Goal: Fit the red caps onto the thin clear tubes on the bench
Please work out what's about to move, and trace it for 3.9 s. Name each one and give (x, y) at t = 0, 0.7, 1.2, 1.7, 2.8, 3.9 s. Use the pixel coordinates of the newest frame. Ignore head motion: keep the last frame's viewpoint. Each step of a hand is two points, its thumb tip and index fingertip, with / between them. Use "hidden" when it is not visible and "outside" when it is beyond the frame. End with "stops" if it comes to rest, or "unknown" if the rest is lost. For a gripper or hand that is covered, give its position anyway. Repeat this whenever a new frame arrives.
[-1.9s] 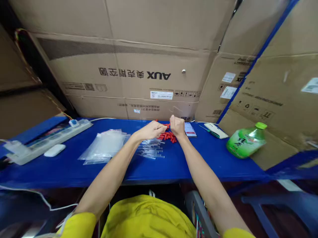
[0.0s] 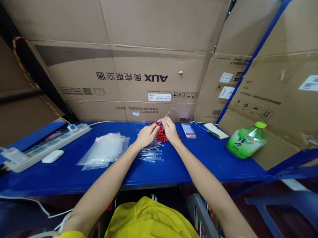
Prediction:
thin clear tube: (165, 116) (151, 125) (157, 127) stops
left hand: (159, 127)/(157, 133) (153, 124)/(153, 124) (155, 130)/(154, 130) (154, 129)/(153, 133) (155, 129)/(153, 134) (156, 129)/(155, 129)
right hand: (164, 120)/(159, 123) (160, 127)/(157, 126) (162, 127)/(162, 126) (164, 127)/(162, 126) (160, 128)/(158, 124) (160, 130)/(160, 128)

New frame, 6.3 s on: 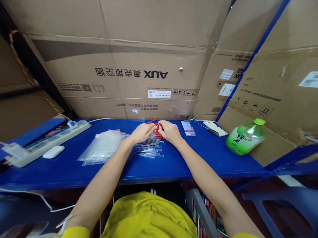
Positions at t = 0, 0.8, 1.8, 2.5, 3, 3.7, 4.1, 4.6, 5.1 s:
red cap: (160, 126) (163, 123) (172, 122) (176, 127) hidden hidden hidden hidden hidden
left hand: (157, 127)/(153, 134) (161, 127)/(155, 133) (154, 134)/(154, 134) (149, 137)/(153, 139) (152, 134)/(154, 134) stops
right hand: (160, 127)/(158, 126) (164, 123)/(163, 126) (170, 124)/(170, 123) (173, 129)/(174, 131) (162, 135)/(163, 134) (165, 133)/(167, 131) (168, 132)/(167, 129) (165, 136)/(165, 134) (164, 135)/(164, 133)

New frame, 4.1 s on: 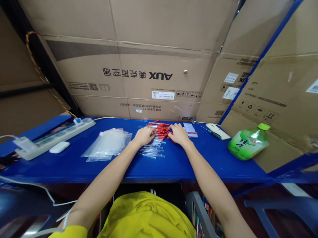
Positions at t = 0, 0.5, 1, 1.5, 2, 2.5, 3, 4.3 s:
left hand: (154, 135)/(155, 135) (154, 134)/(155, 134) (156, 136)/(157, 136) (156, 137)/(157, 138) (156, 137)/(158, 138) (158, 133)/(157, 134) (159, 131)/(159, 132) (161, 127)/(160, 132)
right hand: (170, 133)/(169, 130) (167, 137)/(167, 135) (167, 135)/(166, 134) (166, 137)/(168, 136) (163, 140)/(162, 138) (165, 132)/(163, 131) (161, 130)/(161, 128) (162, 128)/(160, 122)

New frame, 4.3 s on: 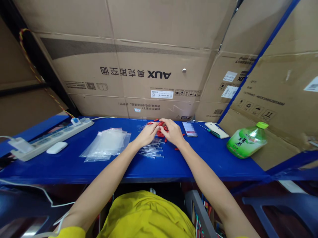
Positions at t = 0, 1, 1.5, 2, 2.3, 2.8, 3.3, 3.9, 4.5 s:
right hand: (161, 127)/(159, 122) (161, 128)/(159, 126) (161, 127)/(159, 120) (160, 128)/(157, 125) (161, 128)/(158, 126) (163, 127)/(159, 126) (161, 128)/(160, 124) (162, 129)/(160, 127) (161, 127)/(162, 128)

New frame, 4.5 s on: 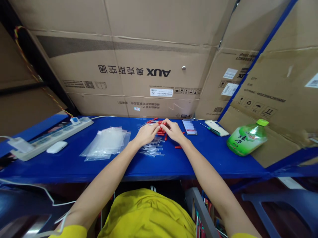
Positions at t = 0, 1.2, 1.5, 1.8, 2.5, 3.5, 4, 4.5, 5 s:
red cap: (162, 124) (191, 112) (172, 116) (159, 121) hidden (160, 123) (118, 109) (151, 111) (171, 130)
thin clear tube: (160, 125) (183, 109) (172, 112) hidden hidden hidden (201, 109) (163, 108) (177, 106)
left hand: (159, 127)/(159, 130) (157, 123)/(154, 130) (161, 124)/(161, 124) (156, 120)/(159, 121) (160, 124)/(155, 132) (160, 120)/(153, 132) (121, 103)/(122, 114) (155, 112)/(153, 113) (172, 132)/(173, 132)
right hand: (161, 126)/(162, 127) (191, 106)/(190, 115) (175, 112)/(172, 118) (159, 123)/(157, 125) (160, 128)/(157, 127) (164, 125)/(163, 127) (198, 112)/(192, 113) (164, 109)/(163, 109) (179, 108)/(179, 108)

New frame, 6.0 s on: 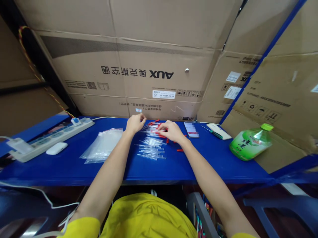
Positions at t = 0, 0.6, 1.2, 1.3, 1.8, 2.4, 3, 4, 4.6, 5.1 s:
red cap: hidden hidden (159, 126) (160, 125) (156, 117) (162, 121) (161, 121) (162, 120) (163, 118) (161, 117)
thin clear tube: hidden hidden (164, 128) (164, 125) (164, 119) (163, 121) (163, 122) (165, 120) (166, 119) (166, 117)
left hand: (146, 119)/(145, 120) (155, 130)/(155, 130) (162, 133)/(160, 131) (163, 132)/(161, 129) (162, 118)/(158, 118) (162, 119)/(154, 127) (162, 118)/(152, 126) (163, 114)/(152, 122) (164, 113)/(153, 121) (162, 116)/(158, 122)
right hand: (158, 132)/(159, 131) (160, 133)/(160, 135) (165, 132)/(164, 131) (164, 128)/(164, 126) (166, 120)/(163, 113) (162, 124)/(163, 125) (164, 125)/(162, 125) (167, 122)/(165, 124) (168, 121)/(165, 123) (169, 119)/(169, 114)

